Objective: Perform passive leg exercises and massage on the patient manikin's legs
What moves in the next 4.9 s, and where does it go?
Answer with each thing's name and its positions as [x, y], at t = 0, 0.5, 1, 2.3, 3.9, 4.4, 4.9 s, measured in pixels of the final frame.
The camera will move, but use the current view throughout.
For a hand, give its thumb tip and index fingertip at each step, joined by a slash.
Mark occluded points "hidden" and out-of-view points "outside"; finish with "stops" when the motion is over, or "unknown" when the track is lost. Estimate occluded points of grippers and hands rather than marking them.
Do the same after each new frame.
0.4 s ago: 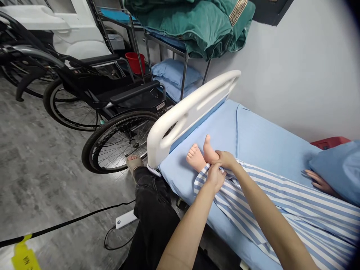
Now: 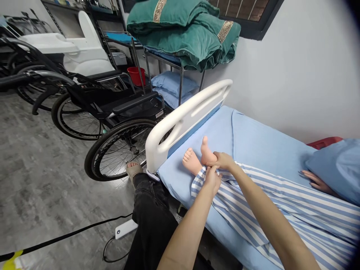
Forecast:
patient manikin in striped pajamas: [278, 206] [288, 213] [298, 219] [278, 202] [283, 213] [290, 216] hidden
left hand: [220, 168]/[215, 164] [219, 177]/[217, 163] [219, 174]/[217, 161] unknown
right hand: [206, 164]/[214, 160] [216, 161]/[225, 158] [247, 141]/[249, 139] [207, 163]/[211, 160] unknown

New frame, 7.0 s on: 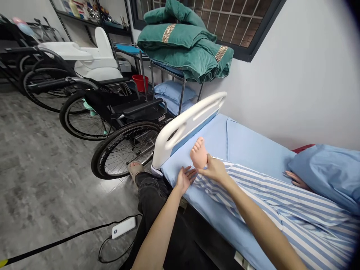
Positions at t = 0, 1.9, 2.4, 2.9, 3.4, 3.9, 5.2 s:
patient manikin in striped pajamas: [276, 206] [264, 198] [270, 203] [277, 203] [276, 200] [257, 195] [264, 194]
right hand: [198, 168]/[205, 161] [195, 173]/[198, 167] [192, 183]/[196, 174] [208, 170]/[213, 159] [213, 158]/[219, 148] [193, 176]/[196, 165] [193, 170]/[199, 166]

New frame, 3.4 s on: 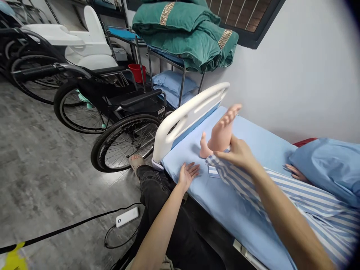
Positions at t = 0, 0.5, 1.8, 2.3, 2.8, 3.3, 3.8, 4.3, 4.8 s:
patient manikin in striped pajamas: [278, 195] [257, 188] [264, 187] [265, 190] [270, 194] [271, 193] [268, 194] stops
right hand: [215, 152]/[221, 142] [193, 170]/[197, 159] [193, 164]/[199, 160] stops

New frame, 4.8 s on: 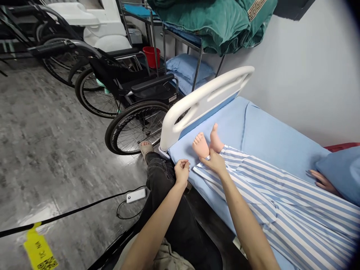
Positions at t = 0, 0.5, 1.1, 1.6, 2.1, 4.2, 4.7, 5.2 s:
patient manikin in striped pajamas: [281, 199] [282, 198] [280, 196] [281, 196] [281, 198] [282, 189] [283, 189] [280, 186]
left hand: [190, 162]/[189, 162] [201, 171]/[200, 173] [196, 167]/[196, 171] [196, 166]/[196, 169] [193, 161]/[192, 168] [225, 143]/[210, 130] unknown
right hand: [201, 158]/[207, 154] [201, 157]/[207, 153] [202, 155]/[209, 155] [210, 150]/[211, 149] [215, 147]/[219, 142] [212, 142]/[215, 139] [213, 143]/[215, 140] [237, 144]/[235, 144]

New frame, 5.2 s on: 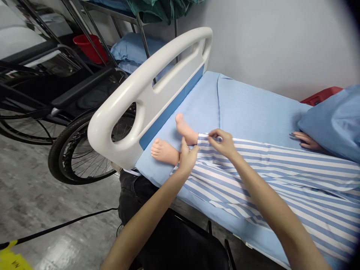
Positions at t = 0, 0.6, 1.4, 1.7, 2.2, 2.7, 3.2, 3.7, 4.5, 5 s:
patient manikin in striped pajamas: [264, 176] [276, 178] [284, 180] [291, 177] [285, 180] [284, 184] [280, 182] [283, 184] [289, 183] [282, 184]
left hand: [197, 145]/[190, 135] [207, 144]/[213, 134] [214, 128]/[220, 120] [219, 134]/[222, 121] [235, 148]/[235, 138] [219, 136]/[223, 125] [207, 143]/[211, 135] [208, 146]/[211, 136] [224, 151]/[227, 139] [205, 145]/[210, 137]
right hand: [209, 137]/[209, 136] [245, 166]/[243, 169] [295, 156]/[272, 150] [327, 158]/[300, 147] outside/[350, 162] [345, 165]/[311, 152] [317, 159]/[298, 153] [334, 166]/[319, 160] outside/[352, 163] [311, 160]/[299, 156]

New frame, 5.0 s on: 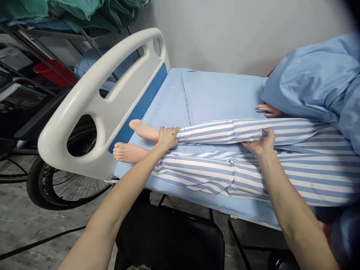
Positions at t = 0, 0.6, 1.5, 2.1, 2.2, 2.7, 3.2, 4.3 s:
patient manikin in striped pajamas: [245, 156] [247, 155] [246, 154] [244, 156] [245, 154] [242, 154] [238, 161] [258, 179]
left hand: [175, 140]/[179, 131] [174, 141]/[179, 132] [198, 138]/[199, 128] [176, 138]/[179, 130] [175, 138]/[178, 130] [181, 158]/[183, 147] [172, 171]/[174, 157] [164, 179]/[168, 163]
right hand: [265, 129]/[257, 127] [265, 129]/[256, 129] [297, 126]/[288, 122] [247, 132]/[248, 128] [244, 133]/[245, 130] [240, 132]/[243, 130] unknown

